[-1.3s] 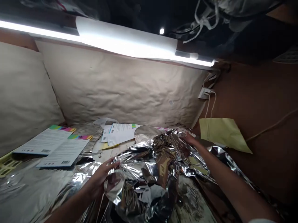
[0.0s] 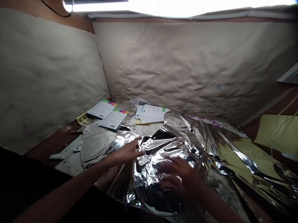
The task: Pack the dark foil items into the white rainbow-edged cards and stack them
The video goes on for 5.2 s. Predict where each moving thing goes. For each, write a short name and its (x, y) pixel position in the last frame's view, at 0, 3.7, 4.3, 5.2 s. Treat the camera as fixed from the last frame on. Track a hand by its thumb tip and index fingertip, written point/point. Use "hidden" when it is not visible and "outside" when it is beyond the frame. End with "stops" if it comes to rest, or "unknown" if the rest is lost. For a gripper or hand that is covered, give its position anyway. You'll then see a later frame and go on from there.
silver foil sheet: (163, 170) (183, 153) (184, 148) (184, 151)
left hand: (145, 152)/(142, 138) (169, 141)/(166, 139) (174, 157)/(175, 141) (175, 135)/(178, 124)
right hand: (169, 171)/(162, 162) (204, 150)/(211, 160) (187, 163)/(186, 148) (199, 143)/(202, 140)

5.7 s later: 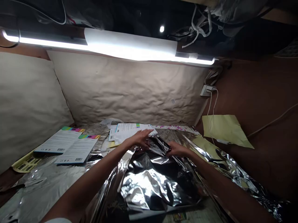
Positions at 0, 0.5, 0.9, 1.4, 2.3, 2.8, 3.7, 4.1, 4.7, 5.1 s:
silver foil sheet: (158, 177) (145, 150) (145, 171) (148, 169) (147, 166) (145, 169) (145, 174) (148, 173) (145, 169) (146, 167)
left hand: (148, 150)/(154, 133) (140, 155)/(140, 159) (148, 213)/(155, 213) unknown
right hand: (167, 156)/(168, 155) (141, 186)/(140, 152) (169, 188)/(163, 186) (164, 178)/(164, 180) (167, 173)/(166, 169) (163, 176)/(158, 170) (165, 185)/(169, 195) (165, 163)/(165, 171) (163, 156)/(163, 157) (159, 156)/(159, 154)

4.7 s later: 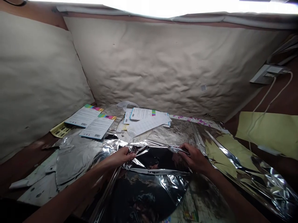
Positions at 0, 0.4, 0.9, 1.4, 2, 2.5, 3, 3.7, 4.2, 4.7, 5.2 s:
silver foil sheet: (157, 159) (158, 154) (155, 153) (157, 153) (171, 177) (175, 192) (176, 173) (174, 178) (176, 193) (185, 180) (183, 170)
left hand: (138, 154)/(130, 158) (143, 154)/(144, 138) (151, 165)/(150, 145) (148, 164)/(147, 145) (157, 187)/(166, 179) (159, 187)/(171, 188) unknown
right hand: (179, 151)/(179, 151) (175, 149)/(174, 146) (160, 162)/(160, 148) (170, 161)/(173, 147) outside/(166, 191) outside/(166, 215) (183, 181)/(178, 172) (180, 199)/(187, 171) outside/(176, 193) (183, 188)/(181, 176) (188, 181)/(199, 170)

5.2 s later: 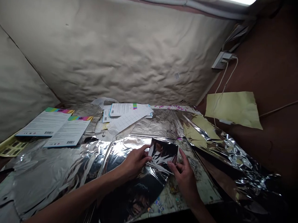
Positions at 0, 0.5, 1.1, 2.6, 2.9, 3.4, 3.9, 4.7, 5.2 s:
silver foil sheet: (163, 155) (162, 158) (162, 160) (160, 174) stops
white rainbow-edged card sleeve: (124, 110) (124, 110) (124, 110) (101, 95) (144, 129) (134, 132) (132, 131) (135, 134) (135, 138)
left hand: (152, 158)/(153, 151) (150, 161)/(150, 141) (166, 172)/(164, 149) (83, 112)/(91, 105) (124, 139)/(129, 131) (120, 133)/(123, 132) (122, 135)/(121, 133) (121, 134)/(121, 126) (117, 133)/(115, 122)
right hand: (171, 163)/(179, 151) (170, 166)/(180, 151) (165, 162)/(166, 147) (181, 153)/(184, 137) (165, 130)/(158, 124) (154, 128)/(165, 114) (152, 131)/(154, 127) (149, 138)/(146, 133) (148, 140)/(142, 136)

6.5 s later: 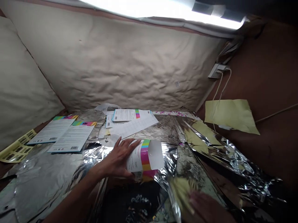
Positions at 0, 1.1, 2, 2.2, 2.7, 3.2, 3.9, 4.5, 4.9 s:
silver foil sheet: hidden (165, 152) (160, 154) (160, 154) (159, 155) (158, 156) (157, 146) (149, 145) hidden
white rainbow-edged card sleeve: (137, 156) (132, 150) (130, 153) (131, 153) (129, 151) (130, 153) (126, 148) (125, 148) (128, 149)
left hand: (132, 175)/(140, 141) (136, 166)/(141, 139) (130, 174)/(141, 144) (133, 172)/(142, 143) (132, 168)/(142, 144) (131, 172)/(142, 146) (132, 165)/(138, 139) (131, 161)/(138, 138) (133, 163)/(141, 140)

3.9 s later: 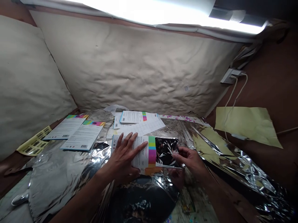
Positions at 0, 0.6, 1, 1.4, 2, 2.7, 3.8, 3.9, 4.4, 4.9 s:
silver foil sheet: (166, 152) (159, 151) hidden hidden hidden hidden hidden hidden hidden hidden
white rainbow-edged card sleeve: (134, 151) (133, 151) (136, 152) (136, 152) (142, 170) (147, 186) (145, 196) (144, 197) (143, 201) (141, 206)
left hand: (139, 169)/(146, 142) (138, 165)/(146, 142) (140, 167)/(149, 144) (142, 167)/(149, 143) (146, 164)/(144, 143) (144, 155)/(146, 153) (142, 164)/(143, 157) (142, 165)/(143, 158) (136, 164)/(137, 160) (137, 166)/(139, 168)
right hand: (171, 155)/(171, 154) (162, 153)/(161, 150) (155, 150)/(153, 151) unknown

